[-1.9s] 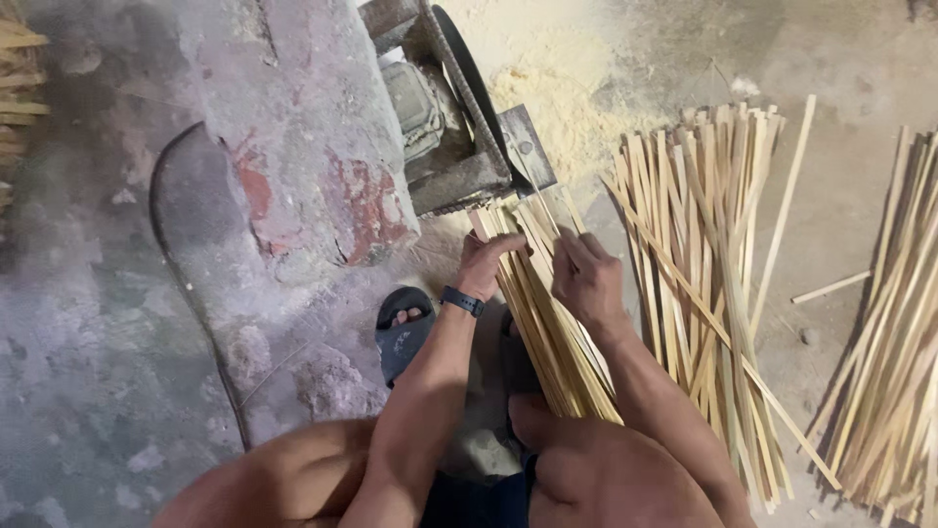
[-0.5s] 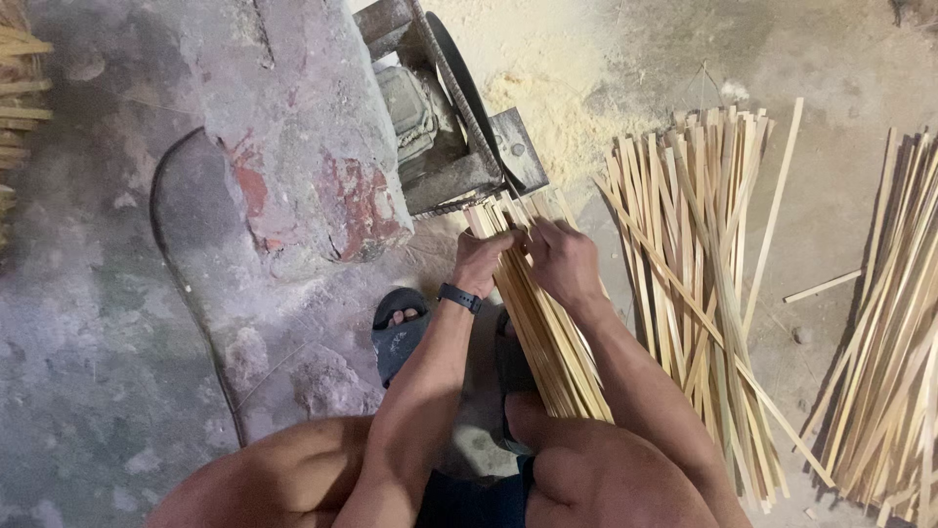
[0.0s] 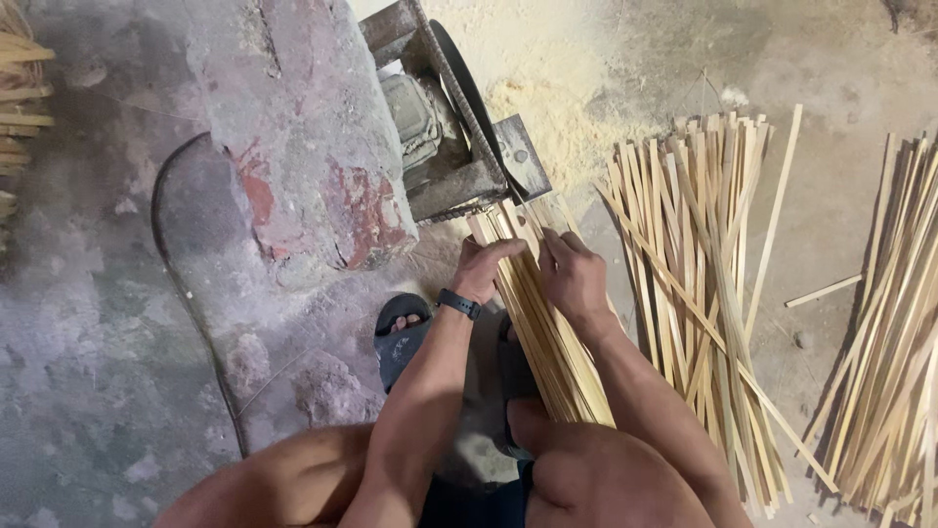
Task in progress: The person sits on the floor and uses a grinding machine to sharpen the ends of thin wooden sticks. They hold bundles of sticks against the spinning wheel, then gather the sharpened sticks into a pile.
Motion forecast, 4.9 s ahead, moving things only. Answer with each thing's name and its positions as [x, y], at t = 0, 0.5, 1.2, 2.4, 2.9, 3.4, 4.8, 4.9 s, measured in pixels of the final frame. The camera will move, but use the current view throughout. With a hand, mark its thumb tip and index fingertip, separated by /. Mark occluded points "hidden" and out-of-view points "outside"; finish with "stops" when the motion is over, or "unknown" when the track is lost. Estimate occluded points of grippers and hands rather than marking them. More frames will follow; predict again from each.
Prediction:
right hand: [545, 242]/[543, 229] [556, 286]/[562, 265] [545, 243]/[542, 229] [560, 256]/[558, 244] [540, 234]/[536, 219] [549, 276]/[550, 266] [565, 270]/[565, 260] [556, 287]/[561, 270]

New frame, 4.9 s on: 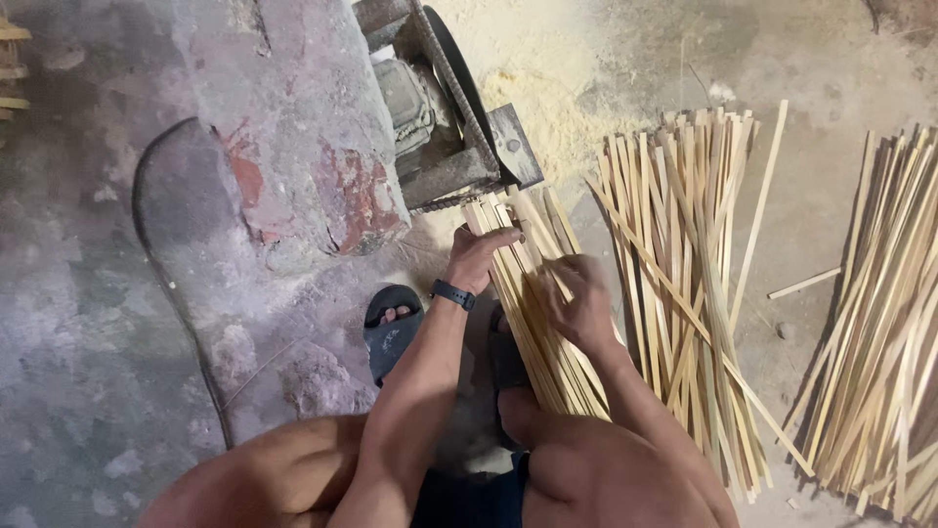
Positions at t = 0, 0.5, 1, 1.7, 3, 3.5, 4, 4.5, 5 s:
right hand: [549, 276]/[553, 260] [551, 250]/[549, 251] [527, 226]/[530, 226] [530, 222]/[528, 221] [548, 268]/[547, 256] [543, 239]/[542, 227] [541, 237]/[538, 226] [549, 281]/[557, 263] [544, 241]/[540, 226]

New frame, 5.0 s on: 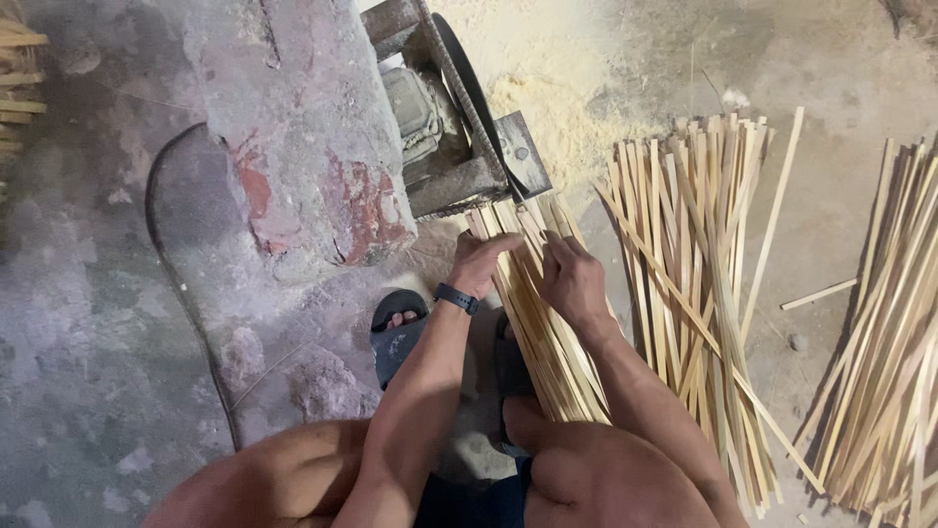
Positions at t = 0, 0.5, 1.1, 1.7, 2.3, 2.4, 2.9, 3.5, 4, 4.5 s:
right hand: [550, 250]/[547, 235] [564, 287]/[567, 264] [539, 236]/[536, 220] [538, 235]/[537, 222] [554, 259]/[550, 249] [544, 244]/[541, 233] [540, 285]/[547, 263] [544, 240]/[542, 229] [560, 275]/[564, 258] [536, 228]/[533, 222]

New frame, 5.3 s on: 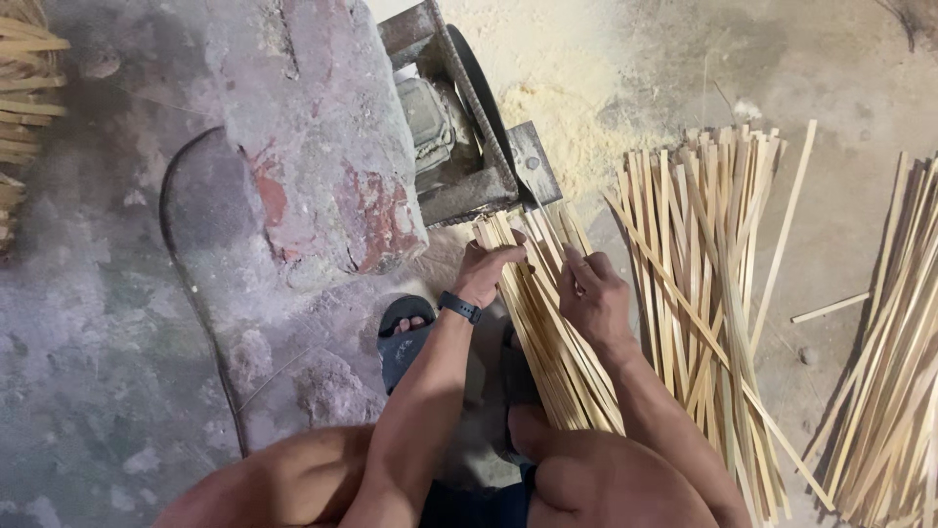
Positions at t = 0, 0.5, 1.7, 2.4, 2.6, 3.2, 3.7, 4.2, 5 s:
right hand: [568, 262]/[565, 246] [538, 233]/[535, 217] [555, 289]/[557, 273] [566, 285]/[574, 263] [562, 269]/[559, 254] [561, 294]/[563, 271] [553, 253]/[551, 236] [568, 290]/[570, 271] [562, 290]/[567, 269]

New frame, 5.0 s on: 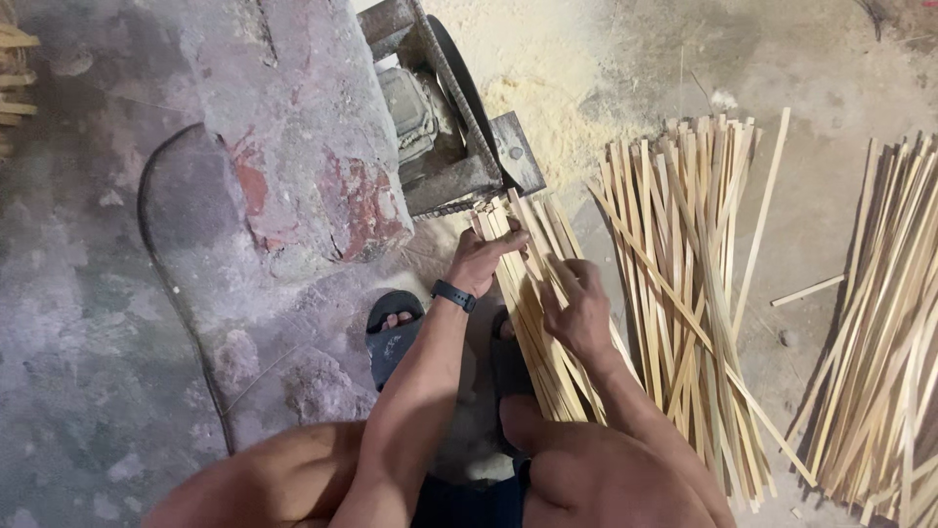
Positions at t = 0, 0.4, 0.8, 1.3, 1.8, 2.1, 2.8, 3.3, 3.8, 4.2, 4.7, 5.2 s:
left hand: [523, 239]/[522, 231] [507, 249]/[501, 247] [524, 247]/[519, 239] [508, 245]/[511, 240] [516, 244]/[524, 243] [506, 238]/[508, 235] [519, 245]/[519, 234] [509, 249]/[518, 234] [519, 250]/[520, 235] [516, 241]/[518, 238] [515, 237]/[517, 232] [524, 236]/[523, 228]
right hand: [551, 279]/[557, 258] [538, 236]/[534, 222] [557, 280]/[560, 261] [535, 235]/[531, 216] [558, 282]/[551, 270] [548, 250]/[546, 237] [554, 281]/[548, 273] [546, 244]/[541, 228] [561, 304]/[556, 297] [570, 276]/[569, 262] [544, 243]/[541, 224] [554, 282]/[554, 266]

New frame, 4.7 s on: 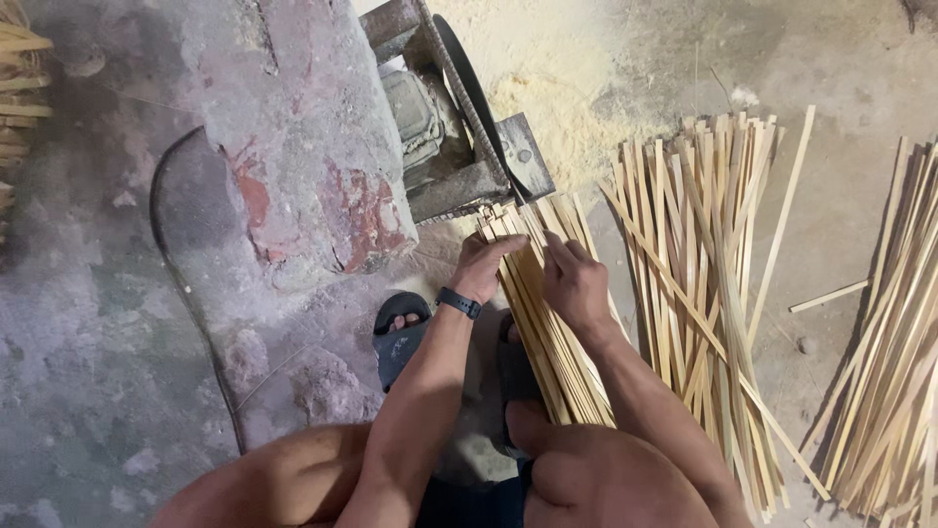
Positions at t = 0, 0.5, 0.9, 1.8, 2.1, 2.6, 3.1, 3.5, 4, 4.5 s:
right hand: [549, 249]/[546, 230] [559, 288]/[559, 272] [544, 240]/[543, 234] [549, 248]/[544, 229] [563, 289]/[561, 277] [551, 250]/[551, 245] [563, 267]/[563, 253] [546, 239]/[542, 225] [552, 250]/[549, 235] [561, 288]/[562, 270]

